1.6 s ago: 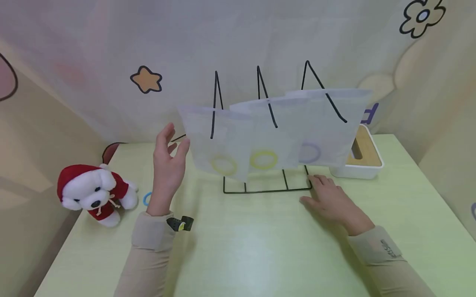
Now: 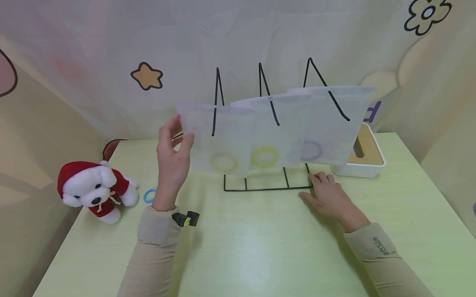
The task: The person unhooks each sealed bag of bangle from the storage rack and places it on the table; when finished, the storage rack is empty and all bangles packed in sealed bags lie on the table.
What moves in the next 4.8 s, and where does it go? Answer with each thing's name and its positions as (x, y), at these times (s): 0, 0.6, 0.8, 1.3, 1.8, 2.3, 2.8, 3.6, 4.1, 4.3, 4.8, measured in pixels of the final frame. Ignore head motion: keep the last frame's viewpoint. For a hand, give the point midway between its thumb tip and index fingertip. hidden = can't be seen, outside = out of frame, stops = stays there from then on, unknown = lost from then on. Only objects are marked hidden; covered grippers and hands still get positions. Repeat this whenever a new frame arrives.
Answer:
sealed bag with yellow bangle: (216, 139) (217, 140) (217, 140) (218, 141) (217, 142) (215, 144) (213, 148) (210, 157) (208, 162) (208, 164) (206, 166)
left hand: (193, 126) (189, 128) (189, 128) (192, 128) (195, 129) (196, 129) (195, 129) (190, 134) (189, 137) (188, 138) (186, 140)

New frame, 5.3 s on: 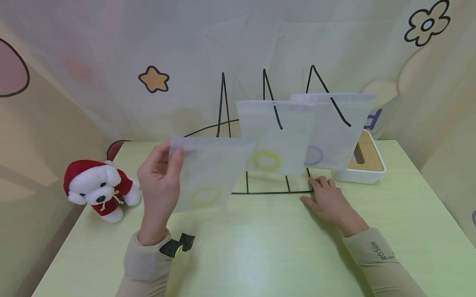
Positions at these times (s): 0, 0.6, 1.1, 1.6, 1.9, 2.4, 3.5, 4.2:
sealed bag with yellow bangle: (207, 172) (202, 179) (197, 185) (194, 186) (192, 186) (191, 188) (189, 205) (186, 215)
left hand: (188, 146) (182, 153) (178, 158) (172, 160) (171, 162) (169, 163) (168, 167) (173, 175)

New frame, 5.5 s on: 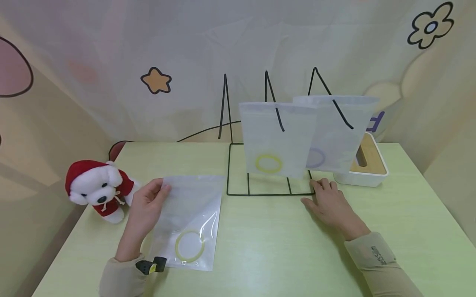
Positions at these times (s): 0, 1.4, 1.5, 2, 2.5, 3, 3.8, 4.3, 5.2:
sealed bag with yellow bangle: (187, 221) (186, 226) (187, 227) (188, 231) (185, 234) (184, 234) (177, 233) stops
left hand: (179, 181) (188, 203) (189, 206) (188, 212) (185, 219) (183, 215) (206, 180) (215, 161) (236, 154)

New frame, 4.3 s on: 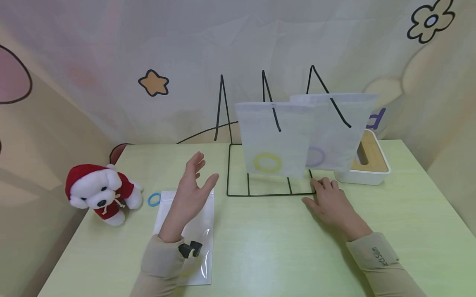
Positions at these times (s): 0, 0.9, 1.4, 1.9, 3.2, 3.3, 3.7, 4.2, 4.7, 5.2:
left hand: (214, 162) (234, 155) (241, 150) (244, 150) (246, 149) stops

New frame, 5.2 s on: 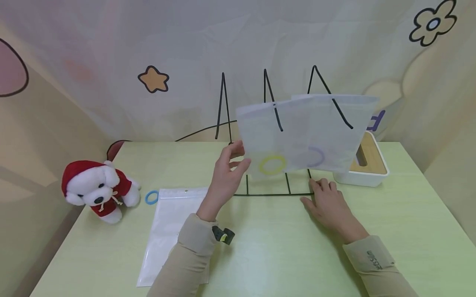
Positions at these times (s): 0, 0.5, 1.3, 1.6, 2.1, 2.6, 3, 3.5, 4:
sealed bag with yellow bangle: (277, 140) (276, 144) (274, 149) (273, 149) (273, 152) (274, 156) (273, 157) (273, 160) (273, 161)
left hand: (248, 150) (254, 153) (257, 154) (256, 155) (255, 158) (253, 159) (253, 158) (253, 161) (254, 163)

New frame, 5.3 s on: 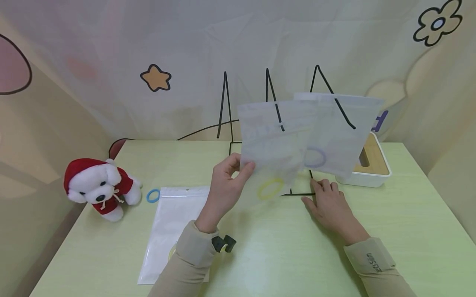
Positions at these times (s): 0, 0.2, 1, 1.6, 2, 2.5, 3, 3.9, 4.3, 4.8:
sealed bag with yellow bangle: (272, 165) (271, 166) (269, 168) (269, 170) (269, 170) (273, 175) (272, 179) (265, 187) (260, 187) (257, 196)
left hand: (256, 164) (255, 164) (254, 164) (254, 165) (253, 166) (254, 171) (253, 174) (247, 177) (242, 177) (241, 180)

